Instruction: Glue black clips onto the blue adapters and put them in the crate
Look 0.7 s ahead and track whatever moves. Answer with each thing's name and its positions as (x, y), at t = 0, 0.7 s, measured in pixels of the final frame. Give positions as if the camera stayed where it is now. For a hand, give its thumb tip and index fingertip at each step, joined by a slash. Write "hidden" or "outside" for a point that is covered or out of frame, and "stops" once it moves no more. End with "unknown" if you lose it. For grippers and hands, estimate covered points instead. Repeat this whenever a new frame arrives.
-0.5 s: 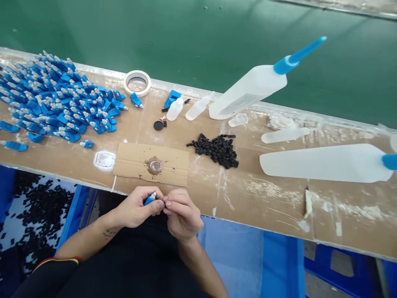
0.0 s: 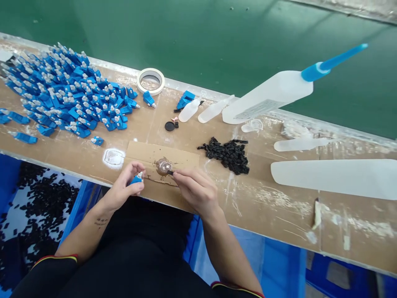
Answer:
blue adapter with white tip: (137, 179) (159, 184)
small black clip: (170, 173) (179, 186)
left hand: (145, 187)/(145, 174) (157, 183)/(160, 180)
right hand: (176, 178)/(170, 179) (178, 188)/(179, 187)

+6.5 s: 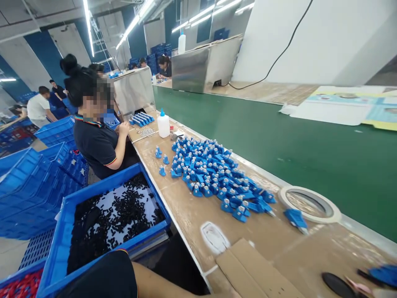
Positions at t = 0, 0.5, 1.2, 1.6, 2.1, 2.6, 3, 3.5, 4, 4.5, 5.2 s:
blue adapter with white tip: outside outside outside (257, 294) (263, 291) outside outside outside hidden hidden hidden

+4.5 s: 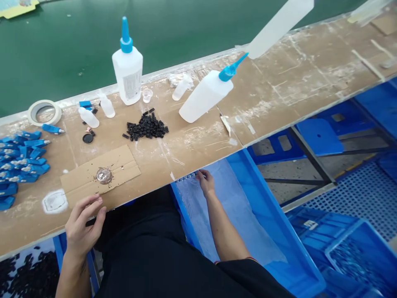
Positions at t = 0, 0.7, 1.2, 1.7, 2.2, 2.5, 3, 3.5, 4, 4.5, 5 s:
blue adapter with white tip: hidden hidden (12, 197) (27, 234) (37, 239) (80, 222) (82, 220) (51, 239) (58, 234) (92, 219) (94, 216)
small black clip: hidden hidden hidden hidden (127, 142) (115, 192) (104, 206) (105, 184) (103, 183) (104, 203) hidden
left hand: (102, 206)/(102, 201) (20, 207)/(14, 204) (21, 194)/(17, 190) outside/(11, 227) (42, 224)/(40, 224) (96, 213)/(97, 202) (94, 214)/(96, 199) (45, 233)/(51, 222) (52, 230)/(57, 225) (98, 227)/(95, 210) (102, 220)/(101, 205)

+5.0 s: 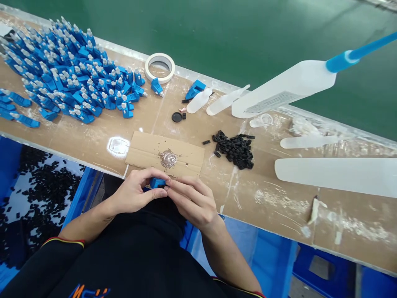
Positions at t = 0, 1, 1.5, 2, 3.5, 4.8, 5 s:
blue adapter with white tip: (158, 183) (174, 203) (238, 229) (231, 214) hidden hidden hidden
left hand: (167, 193)/(170, 179) (174, 205)/(174, 206) (190, 230)/(209, 219) (176, 214)/(191, 206) (174, 207)/(186, 209) (189, 232)/(202, 238) (190, 234)/(202, 239)
right hand: (171, 194)/(163, 193) (183, 202)/(173, 196) (240, 228)/(237, 235) (241, 210)/(236, 210) (223, 207)/(214, 202) (228, 209)/(221, 206) (211, 208)/(208, 207)

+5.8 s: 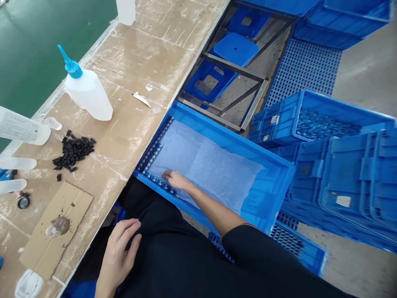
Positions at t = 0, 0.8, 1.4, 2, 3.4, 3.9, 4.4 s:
blue adapter with white tip: hidden hidden hidden (5, 272) outside (54, 290) (61, 273)
small black clip: hidden hidden (80, 180) (83, 183) (61, 241) (59, 241) (55, 273)
left hand: (137, 235)/(141, 226) outside outside (9, 275)/(3, 272) outside/(54, 288) (53, 296)/(55, 271) (41, 282)/(69, 254)
right hand: (163, 178)/(162, 179) (161, 165)/(160, 166) (79, 181)/(84, 178) (80, 188)/(86, 180) (66, 235)/(63, 244) (64, 238)/(60, 244) (65, 264)/(47, 287)

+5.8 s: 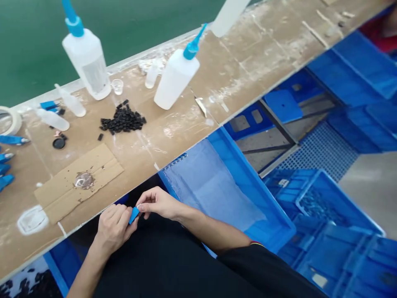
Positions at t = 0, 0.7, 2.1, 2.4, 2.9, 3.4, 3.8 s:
blue adapter with white tip: (133, 215) (159, 202) hidden hidden hidden hidden hidden
blue adapter with white tip: hidden hidden hidden hidden hidden (4, 193) outside
small black clip: hidden hidden hidden hidden (101, 147) (99, 150) (90, 189)
left hand: (135, 214)/(134, 214) (163, 199)/(157, 203) (141, 219)/(149, 213) (57, 231)/(58, 244) outside (2, 197)/(6, 192) outside/(10, 238)
right hand: (136, 210)/(136, 209) (164, 195)/(162, 198) (200, 144)/(196, 145) (160, 148)/(166, 141) (107, 144)/(103, 146) (101, 150)/(93, 152) (96, 190)/(91, 195)

